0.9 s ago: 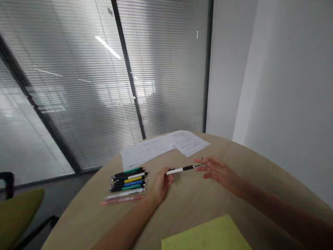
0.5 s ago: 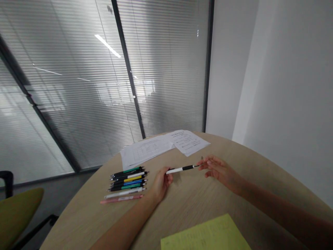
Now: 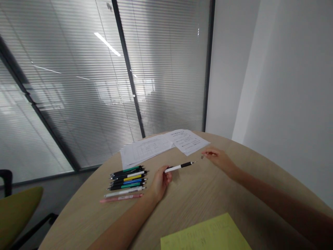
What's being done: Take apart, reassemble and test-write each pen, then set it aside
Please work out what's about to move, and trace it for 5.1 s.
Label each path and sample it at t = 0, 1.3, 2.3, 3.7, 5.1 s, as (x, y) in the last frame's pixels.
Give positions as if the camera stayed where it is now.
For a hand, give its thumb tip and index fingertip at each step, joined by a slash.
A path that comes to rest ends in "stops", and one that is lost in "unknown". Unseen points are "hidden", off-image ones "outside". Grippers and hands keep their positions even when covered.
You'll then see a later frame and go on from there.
white pen barrel: (174, 168) (176, 169) (177, 169) (170, 163) (170, 162)
black pen grip: (186, 165) (188, 166) (188, 166) (176, 165) (176, 167)
thin ink refill: (194, 162) (196, 164) (202, 163) (195, 164) (194, 164)
small pen spring: (203, 155) hidden (199, 160) stops
left hand: (168, 166)/(169, 171) (169, 167)/(170, 172) (168, 167)/(171, 175) (169, 162)/(170, 163) (170, 160)/(171, 160)
right hand: (205, 155)/(202, 156) (200, 162)/(199, 163) (210, 162)/(211, 165) (203, 167)/(202, 165) (204, 169)/(201, 168)

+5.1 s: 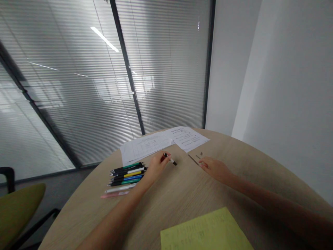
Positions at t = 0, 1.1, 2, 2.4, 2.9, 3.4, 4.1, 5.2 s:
white pen barrel: (170, 158) (174, 150) (152, 165) (154, 170) (162, 175) (170, 181) (157, 175) (152, 172)
black pen grip: (175, 163) (178, 157) (164, 167) (166, 171) (173, 174) (184, 182) (187, 180) (179, 160)
left hand: (170, 157)/(170, 157) (175, 147)/(174, 149) (144, 160)/(145, 162) (149, 168)/(148, 167) (154, 173)/(154, 176) (156, 177)/(153, 184) (145, 173)/(144, 178) (150, 180)/(153, 173)
right hand: (203, 165)/(200, 164) (202, 163)/(199, 163) (180, 162)/(179, 162) (185, 159)/(184, 160) (181, 174)/(175, 168) (193, 180)/(189, 182) (191, 181)/(187, 181) (190, 171)/(187, 169)

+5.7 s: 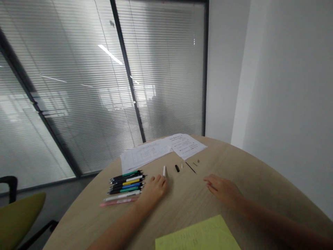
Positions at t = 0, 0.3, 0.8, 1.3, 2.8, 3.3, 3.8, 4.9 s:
white pen barrel: (164, 173) (163, 171) (163, 176) (165, 174) (168, 203) (170, 205) (172, 206) (161, 203)
black pen grip: (177, 168) (177, 168) (177, 168) (177, 168) (188, 189) (187, 193) (186, 196) (170, 194)
left hand: (161, 184)/(166, 182) (164, 185)/(167, 185) (154, 177)/(152, 181) (162, 179)/(160, 179) (160, 210)/(159, 211) (162, 213)/(161, 214) (163, 215)/(162, 216) (159, 207)/(159, 212)
right hand: (210, 184)/(204, 182) (211, 184)/(204, 182) (212, 184)/(206, 181) (213, 184)/(207, 183) (194, 189)/(191, 188) (195, 193)/(189, 193) (194, 197)/(189, 197) (184, 168)/(182, 168)

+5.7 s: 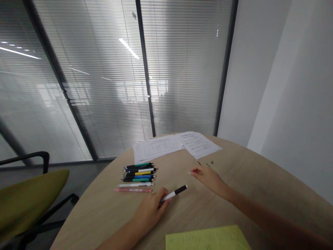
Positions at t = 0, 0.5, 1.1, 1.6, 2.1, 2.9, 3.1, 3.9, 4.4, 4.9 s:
white pen barrel: (170, 196) (173, 200) (176, 204) (171, 195) (169, 194) (164, 189) (164, 189) (166, 192) (169, 192) (169, 192)
black pen grip: (181, 190) (184, 195) (187, 199) (176, 185) (179, 189) (173, 186) (174, 186) (175, 190) (178, 185) (176, 184)
thin ink refill: (200, 164) (200, 164) (200, 164) (200, 164) (202, 173) (196, 185) (195, 188) (194, 191) (189, 180) (185, 177)
small white pen connector: (193, 178) (195, 192) (197, 194) (180, 177) (186, 186) (179, 184) (180, 184) (182, 189) (184, 182) (181, 179)
left hand: (167, 200)/(167, 200) (169, 205)/(171, 204) (173, 209)/(173, 208) (172, 198)/(172, 209) (166, 198)/(167, 198) (159, 193)/(161, 192) (160, 193)/(161, 192) (160, 196)/(163, 195) (167, 197)/(168, 198) (171, 195)/(168, 198)

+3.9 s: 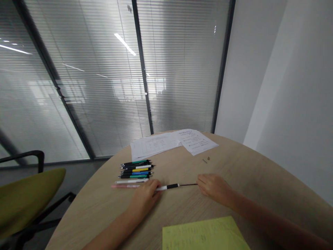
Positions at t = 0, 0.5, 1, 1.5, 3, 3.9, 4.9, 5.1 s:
white pen barrel: (163, 188) (166, 187) (165, 187) (170, 196) (178, 208) (175, 202) stops
black pen grip: (172, 186) (175, 181) (172, 179) (181, 193) (189, 206) (187, 199) stops
thin ink refill: (189, 185) (184, 174) (180, 171) (190, 189) hidden (197, 194) (194, 190) (195, 192)
small pen spring: (205, 161) (205, 161) (205, 161) (201, 185) hidden (197, 196) (196, 190) (197, 193)
metal pen tip cone: (209, 158) (209, 158) (209, 158) (209, 158) (209, 158) (209, 158) (202, 184) (201, 191)
small white pen connector: (178, 185) (180, 177) (178, 175) (188, 192) (197, 204) (194, 197) (193, 191) (194, 193)
left hand: (157, 191)/(160, 191) (164, 192)/(165, 193) (168, 190)/(165, 194) (165, 200)/(167, 200) (173, 212)/(175, 211) (172, 207)/(174, 206) stops
right hand: (203, 183)/(201, 187) (201, 177)/(197, 171) (207, 163)/(206, 165) (205, 185)/(202, 187) (201, 205)/(199, 209) (203, 192)/(198, 188) (202, 186)/(202, 185) (202, 193)/(202, 193)

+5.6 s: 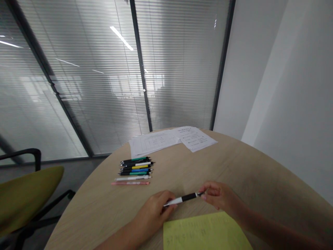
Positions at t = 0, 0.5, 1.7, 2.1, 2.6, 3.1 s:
white pen barrel: (176, 201) (177, 204) (180, 209) (180, 208) (181, 210) (183, 212)
black pen grip: (189, 197) (189, 201) (193, 205) (194, 205) (194, 207) (196, 210)
metal pen tip cone: (200, 194) (201, 198) (204, 203) (204, 203) (205, 205) hidden
left hand: (173, 205)/(175, 206) (174, 209)/(175, 210) (179, 211)/(177, 212) (181, 213)/(178, 212) (181, 214)/(178, 214) (180, 217)/(181, 213)
right hand: (199, 199)/(199, 196) (198, 203)/(199, 201) (204, 208)/(202, 207) (203, 205)/(200, 204) (205, 207)/(202, 207) (200, 202)/(211, 219)

